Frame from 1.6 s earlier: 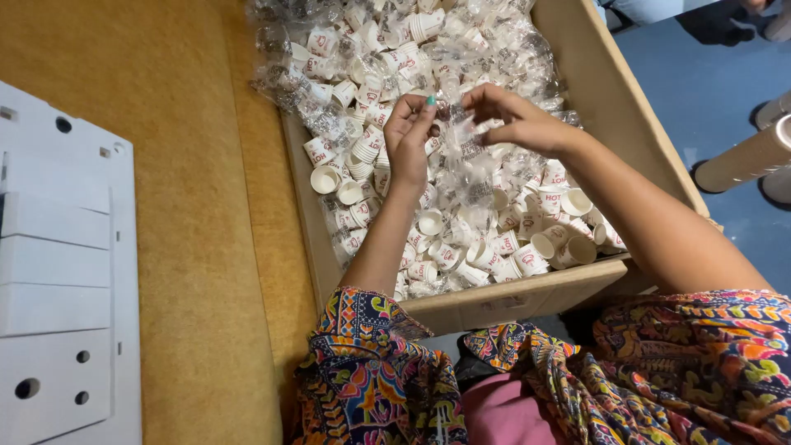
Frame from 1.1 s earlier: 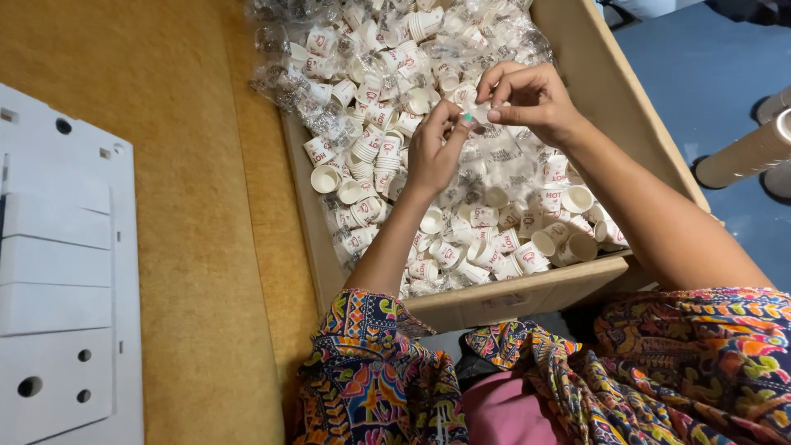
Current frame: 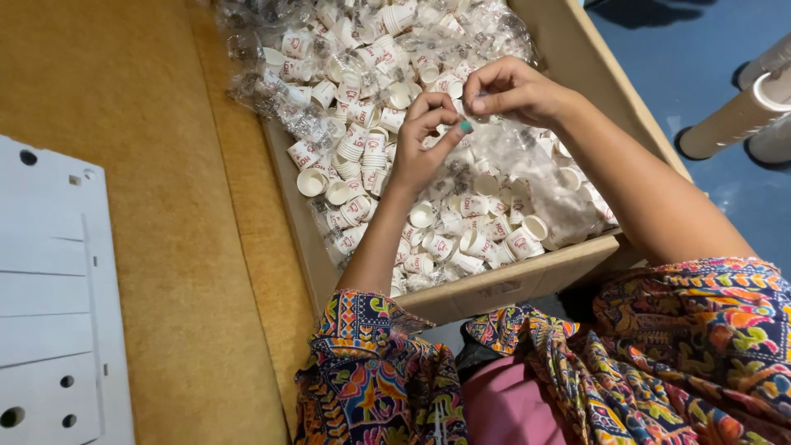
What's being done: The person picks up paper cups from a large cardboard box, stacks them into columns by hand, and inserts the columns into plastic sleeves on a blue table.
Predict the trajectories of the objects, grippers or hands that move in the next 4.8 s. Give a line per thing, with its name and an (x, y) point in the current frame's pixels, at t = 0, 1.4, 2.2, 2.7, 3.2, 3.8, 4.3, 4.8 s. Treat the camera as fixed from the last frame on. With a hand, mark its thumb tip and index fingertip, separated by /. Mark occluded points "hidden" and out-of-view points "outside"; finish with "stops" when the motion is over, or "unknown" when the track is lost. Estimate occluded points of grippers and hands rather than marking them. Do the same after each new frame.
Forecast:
clear plastic sleeve: (525, 167) outside outside outside outside outside outside outside
tall column of paper cups: (734, 117) (734, 117) (734, 117) (766, 106) (750, 63) (721, 133) (738, 75) (707, 110)
left hand: (466, 130)/(462, 126) outside (755, 100)/(745, 102) (767, 100)/(747, 104) outside outside outside outside
right hand: (477, 110)/(474, 112) outside outside outside outside outside outside outside

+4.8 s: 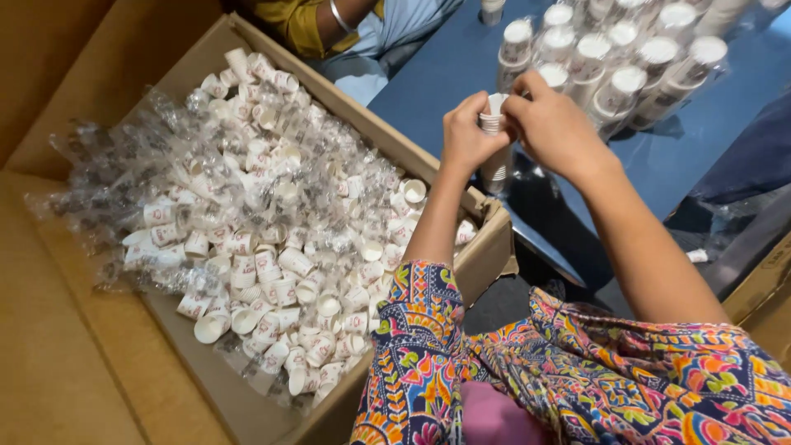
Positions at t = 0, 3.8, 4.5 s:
left hand: (508, 128)/(481, 118) (374, 160)/(359, 146) (312, 234)/(309, 233)
right hand: (509, 123)/(510, 113) (374, 136)/(374, 124) (345, 218)/(351, 205)

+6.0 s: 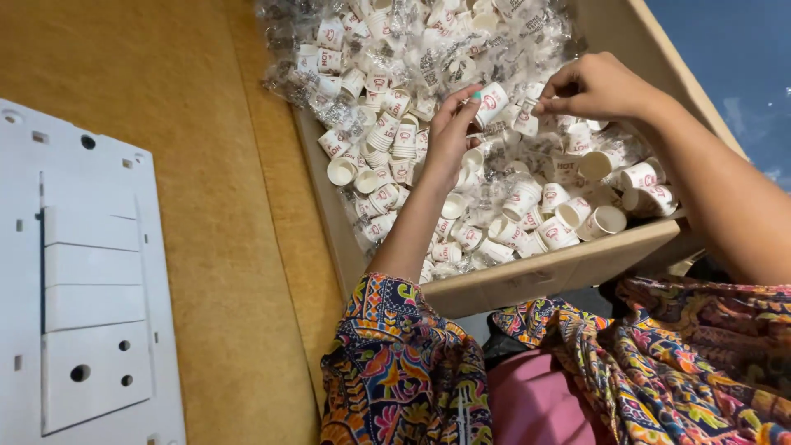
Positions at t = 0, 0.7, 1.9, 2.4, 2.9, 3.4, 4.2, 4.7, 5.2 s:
stack of white printed paper cups: (489, 105) (514, 116) (472, 103) (474, 107) (497, 119) (501, 119) (488, 121) (497, 129) (487, 118)
white printed paper cup: hidden hidden hidden hidden (527, 65) (515, 102) hidden hidden hidden
white printed paper cup: hidden hidden hidden hidden hidden hidden (524, 142) (516, 100) hidden
left hand: (476, 101)/(480, 87) (496, 111)/(503, 104) (473, 110)/(474, 104) (473, 111)/(471, 103) (498, 123)/(494, 110) (491, 117)/(496, 111) (482, 120)/(474, 114) (493, 124)/(490, 120) (483, 109)/(493, 114)
right hand: (543, 110)/(545, 101) (513, 116)/(501, 83) (504, 141)/(526, 142) (529, 128)/(518, 117) (519, 86)/(518, 74) (509, 108)/(499, 90) (522, 159)/(526, 145) (515, 114)/(498, 89) (529, 143)/(555, 111)

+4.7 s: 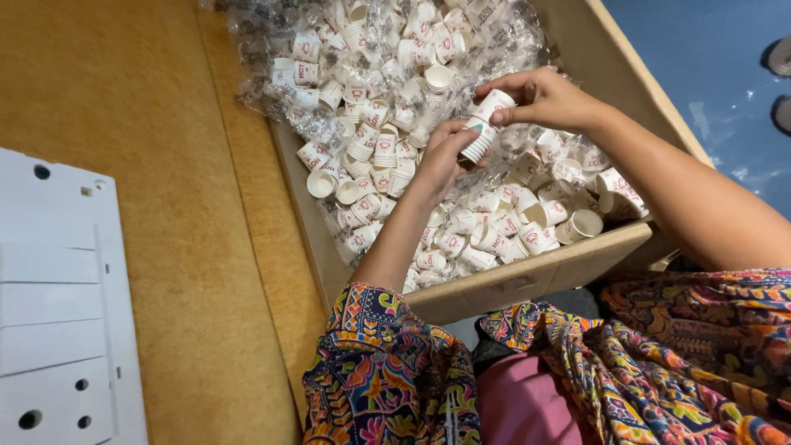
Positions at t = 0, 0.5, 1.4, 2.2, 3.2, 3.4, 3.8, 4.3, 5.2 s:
stack of white printed paper cups: (478, 136) (469, 125) (478, 141) (476, 130) (483, 139) (480, 142) (484, 138) (473, 129) (483, 152)
short bunch of nested paper cups: hidden hidden hidden hidden (528, 74) (499, 99) hidden hidden hidden
left hand: (474, 131)/(471, 127) (465, 116)/(474, 121) (476, 123)/(474, 129) (474, 114)/(483, 125) (482, 125)/(489, 135) (484, 126)/(490, 127) (489, 126)/(486, 119) (474, 119)/(480, 118) (488, 133)/(485, 135)
right hand: (495, 121)/(478, 96) (510, 149)/(534, 118) (504, 123)/(492, 107) (526, 179)/(515, 160) (521, 81)/(515, 60) (504, 99)/(492, 86) (492, 100)/(476, 110) (523, 180)/(522, 167) (503, 114)/(503, 119)

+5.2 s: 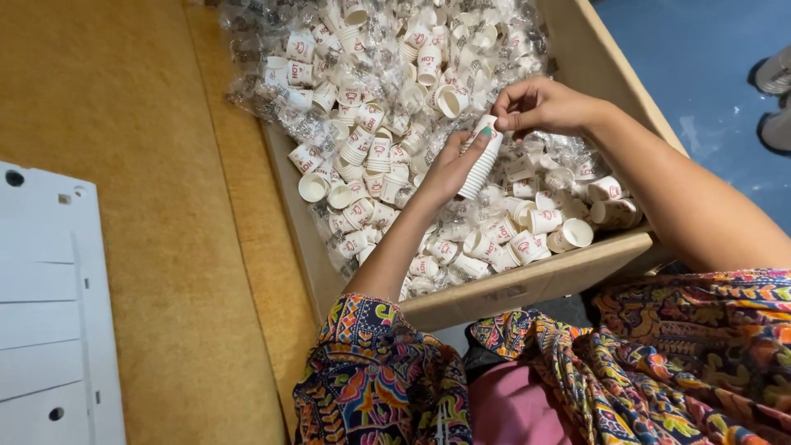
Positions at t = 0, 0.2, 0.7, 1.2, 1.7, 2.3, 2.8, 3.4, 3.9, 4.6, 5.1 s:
stack of white printed paper cups: (480, 157) (470, 149) (475, 156) (471, 156) (466, 146) (474, 154) (474, 154) (468, 144) (476, 151) (477, 133) (488, 150)
white printed paper cup: hidden hidden hidden hidden hidden (508, 83) (486, 114) hidden hidden hidden hidden
short bunch of nested paper cups: hidden hidden hidden hidden hidden hidden hidden hidden (509, 109) (484, 96) hidden
left hand: (485, 138)/(481, 139) (472, 130)/(480, 140) (473, 134)/(485, 146) (468, 134)/(468, 137) (458, 127)/(470, 133) (467, 132)/(479, 141) (473, 131)/(478, 132) (464, 124)/(472, 124) (474, 129)/(481, 131) (474, 121)/(468, 108) (484, 136)/(478, 121)
right hand: (500, 119)/(500, 124) (505, 134)/(492, 136) (495, 139)/(491, 121) (489, 111)/(488, 119) (529, 210)/(522, 207) (518, 73)/(523, 81) (493, 108)/(492, 111) (521, 233)/(513, 217) (508, 87)/(516, 87) (506, 157)/(509, 151) (519, 98)/(533, 86)

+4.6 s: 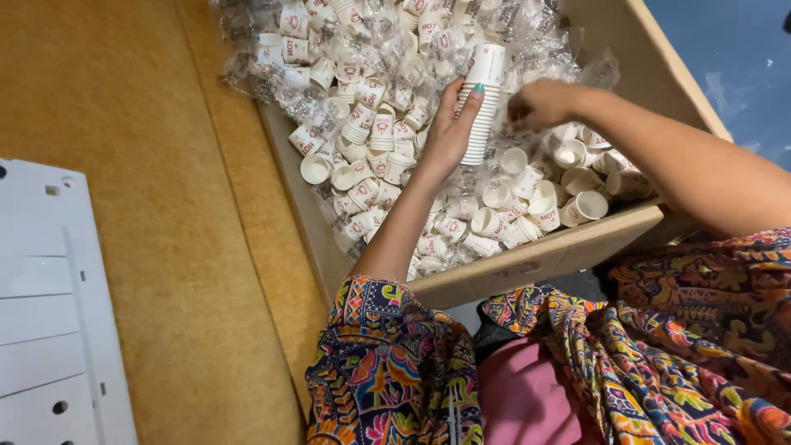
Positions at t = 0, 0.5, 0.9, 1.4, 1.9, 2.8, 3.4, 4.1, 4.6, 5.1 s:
stack of white printed paper cups: (480, 105) (491, 123) (489, 124) (483, 124) (474, 108) (480, 112) (483, 120) (490, 137) (464, 91) (465, 94)
crumpled clear plastic sleeve: hidden hidden hidden (459, 60) (525, 47) hidden hidden hidden hidden hidden
white printed paper cup: hidden hidden hidden hidden hidden hidden (524, 47) (517, 72) (470, 42) (471, 42)
left hand: (476, 92)/(470, 79) (488, 108)/(481, 92) (490, 115)/(482, 95) (485, 113)/(471, 94) (470, 99)/(460, 77) (475, 100)/(469, 77) (479, 108)/(475, 87) (489, 121)/(484, 101) (465, 92)/(450, 59) (463, 92)/(447, 56)
right hand: (511, 130)/(514, 124) (524, 66)/(539, 52) (513, 69)/(536, 64) (517, 49)/(533, 55) (526, 64)/(543, 32) (546, 162)/(541, 148) (524, 39)/(513, 17) (496, 87)/(493, 79) (516, 114)/(516, 111) (505, 95)/(505, 78)

